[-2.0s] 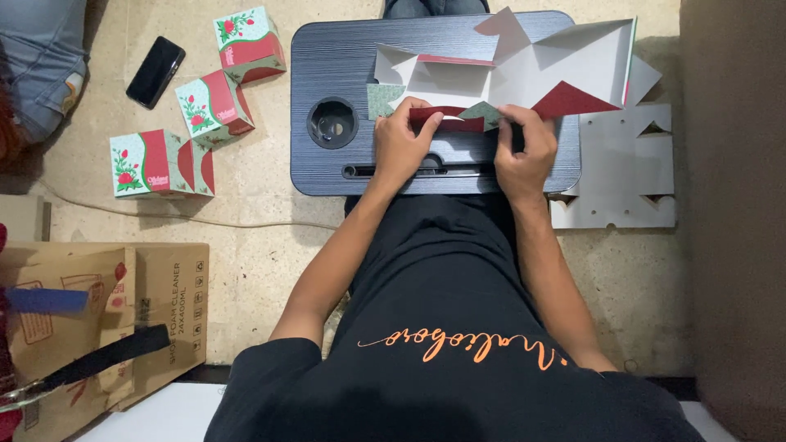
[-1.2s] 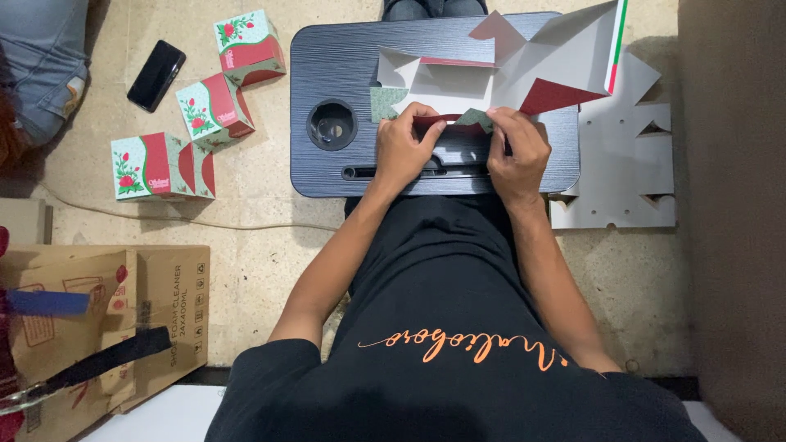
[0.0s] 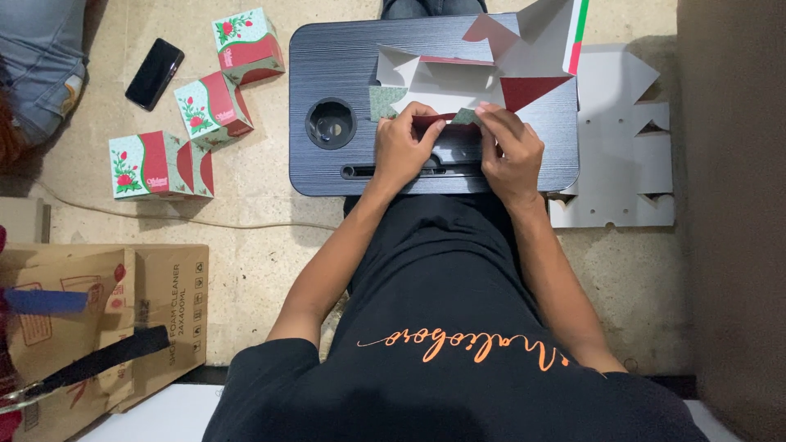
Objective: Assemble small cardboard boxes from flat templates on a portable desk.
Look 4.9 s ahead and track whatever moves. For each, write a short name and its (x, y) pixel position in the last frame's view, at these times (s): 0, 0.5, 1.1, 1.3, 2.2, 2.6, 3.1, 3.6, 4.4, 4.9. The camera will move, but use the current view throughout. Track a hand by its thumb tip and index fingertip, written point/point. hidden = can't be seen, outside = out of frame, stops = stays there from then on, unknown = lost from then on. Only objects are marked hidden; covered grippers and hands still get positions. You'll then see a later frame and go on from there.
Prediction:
red and green floral cardboard box: (474, 76) (452, 78) (462, 78) (472, 75) (474, 74) (478, 72) (469, 73) (463, 73) stops
left hand: (444, 125)/(434, 119) (446, 129)/(438, 121) (446, 129)/(439, 122) (438, 123)/(435, 108) (412, 115)/(392, 83) (422, 118)/(422, 99) (439, 127)/(442, 111) (434, 122)/(431, 91) (443, 126)/(450, 104) (446, 126)/(456, 101)
right hand: (484, 121)/(474, 110) (473, 128)/(462, 118) (479, 126)/(464, 116) (489, 123)/(473, 111) (486, 120)/(480, 99) (485, 121)/(482, 98) (479, 127)/(471, 111) (480, 126)/(462, 121) (476, 130)/(460, 128) (475, 130)/(460, 127)

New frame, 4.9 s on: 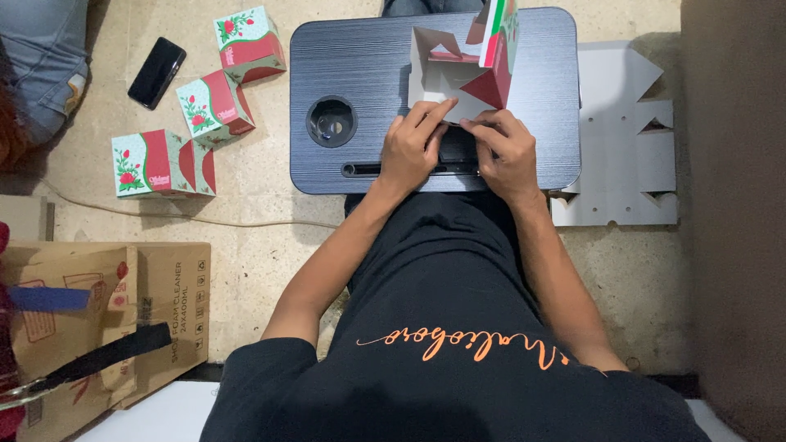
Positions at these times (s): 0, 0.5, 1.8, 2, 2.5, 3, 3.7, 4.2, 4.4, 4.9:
red and green floral cardboard box: (463, 70) (469, 66) (455, 68) (455, 68) (454, 73) (458, 67) (449, 74) (450, 75) (450, 74) (443, 75)
left hand: (447, 124)/(457, 98) (453, 129)/(469, 108) (413, 109)/(400, 80) (413, 109)/(398, 80) (420, 115)/(420, 108) (460, 148)/(473, 113) (458, 146)/(441, 92) (440, 134)/(399, 83) (448, 141)/(411, 87) (439, 123)/(430, 84)
right hand: (476, 127)/(461, 125) (476, 129)/(462, 125) (446, 158)/(472, 104) (445, 158)/(472, 107) (491, 116)/(506, 93) (472, 124)/(479, 108) (449, 142)/(473, 134) (471, 131)/(477, 130) (478, 130)/(476, 129) (481, 136)/(480, 135)

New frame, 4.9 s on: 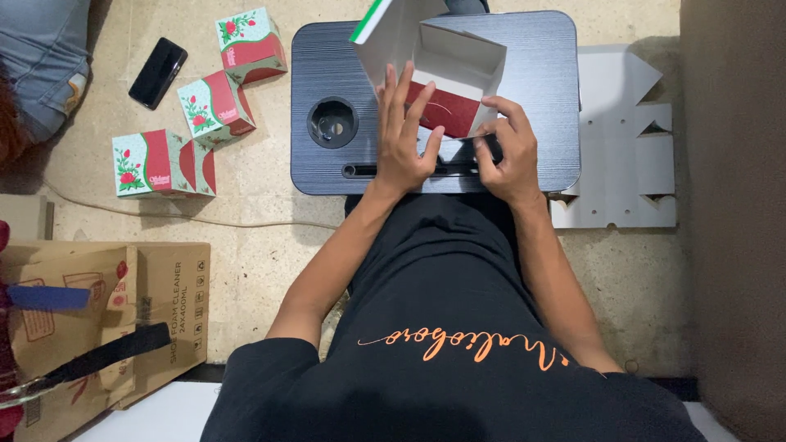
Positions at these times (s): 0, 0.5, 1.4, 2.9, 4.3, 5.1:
left hand: (440, 124)/(431, 85) (435, 116)/(435, 85) (435, 117)/(438, 106) (448, 128)/(461, 108) (448, 122)/(461, 101) (445, 131)/(466, 108)
right hand: (482, 137)/(481, 136) (481, 144)/(480, 142) (479, 133)/(483, 134) (513, 113)/(516, 116) (499, 121)/(499, 117) (495, 119)/(489, 110)

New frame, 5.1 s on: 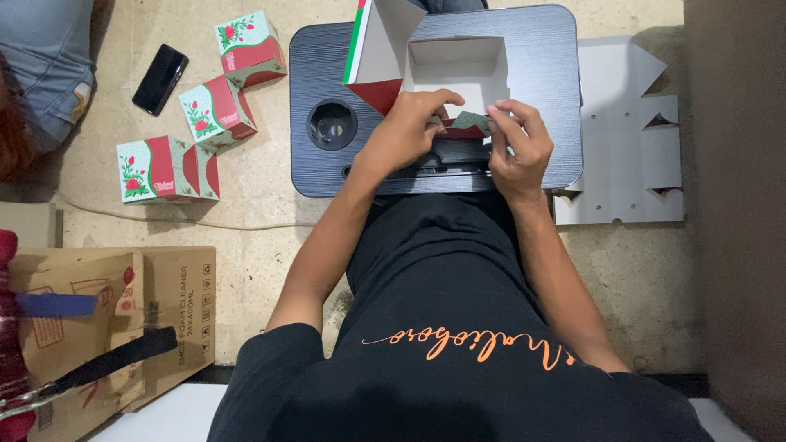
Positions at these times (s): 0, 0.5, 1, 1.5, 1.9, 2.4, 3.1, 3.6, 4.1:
red and green floral cardboard box: (447, 77) (448, 77) (450, 77) (450, 80) (447, 77) (407, 132) (390, 188) (402, 182) (404, 181)
left hand: (443, 129)/(464, 106) (444, 132)/(466, 111) (444, 132)/(468, 116) (454, 135)/(458, 126) (452, 136)/(456, 128) (403, 163)/(412, 114) (386, 201)/(375, 147) (401, 200)/(401, 151) (393, 192)/(394, 156)
right hand: (493, 116)/(486, 107) (483, 122)/(475, 114) (481, 123)/(474, 111) (472, 126)/(475, 115) (471, 127)/(480, 136) (463, 154)/(474, 168) (444, 178)/(454, 204) stops

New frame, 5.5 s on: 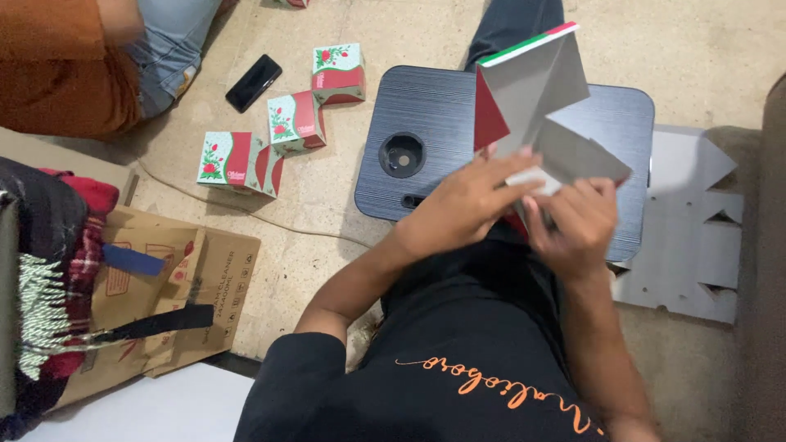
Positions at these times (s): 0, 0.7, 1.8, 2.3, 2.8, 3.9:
red and green floral cardboard box: (550, 145) (545, 154) (520, 162) (516, 158) (519, 158) (512, 155)
left hand: (512, 207)/(542, 182) (522, 211)/(528, 186) (512, 201)/(513, 182) (512, 200)/(514, 189) (497, 183)/(506, 181) (472, 127)/(486, 111)
right hand: (523, 196)/(531, 208) (546, 184)/(557, 167) (524, 205)/(543, 178) (523, 207)/(541, 180) (529, 210)/(560, 173) (559, 154)/(572, 115)

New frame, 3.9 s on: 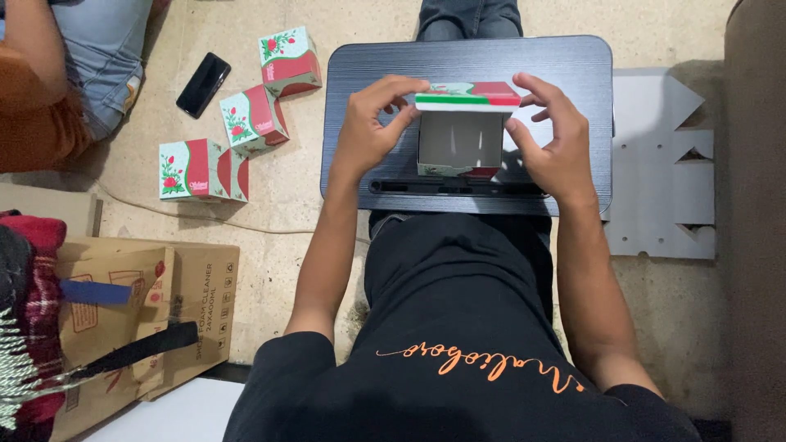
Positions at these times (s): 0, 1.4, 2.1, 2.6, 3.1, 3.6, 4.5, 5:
left hand: (418, 105)/(428, 86) (422, 117)/(431, 99) (424, 122)/(435, 104) (430, 152)/(431, 124) (421, 147)/(427, 140) (419, 149)/(423, 144) stops
right hand: (511, 120)/(518, 77) (503, 116)/(506, 95) (504, 120)/(506, 99) (493, 153)/(508, 121) (495, 157)/(505, 135) (490, 159)/(501, 143) stops

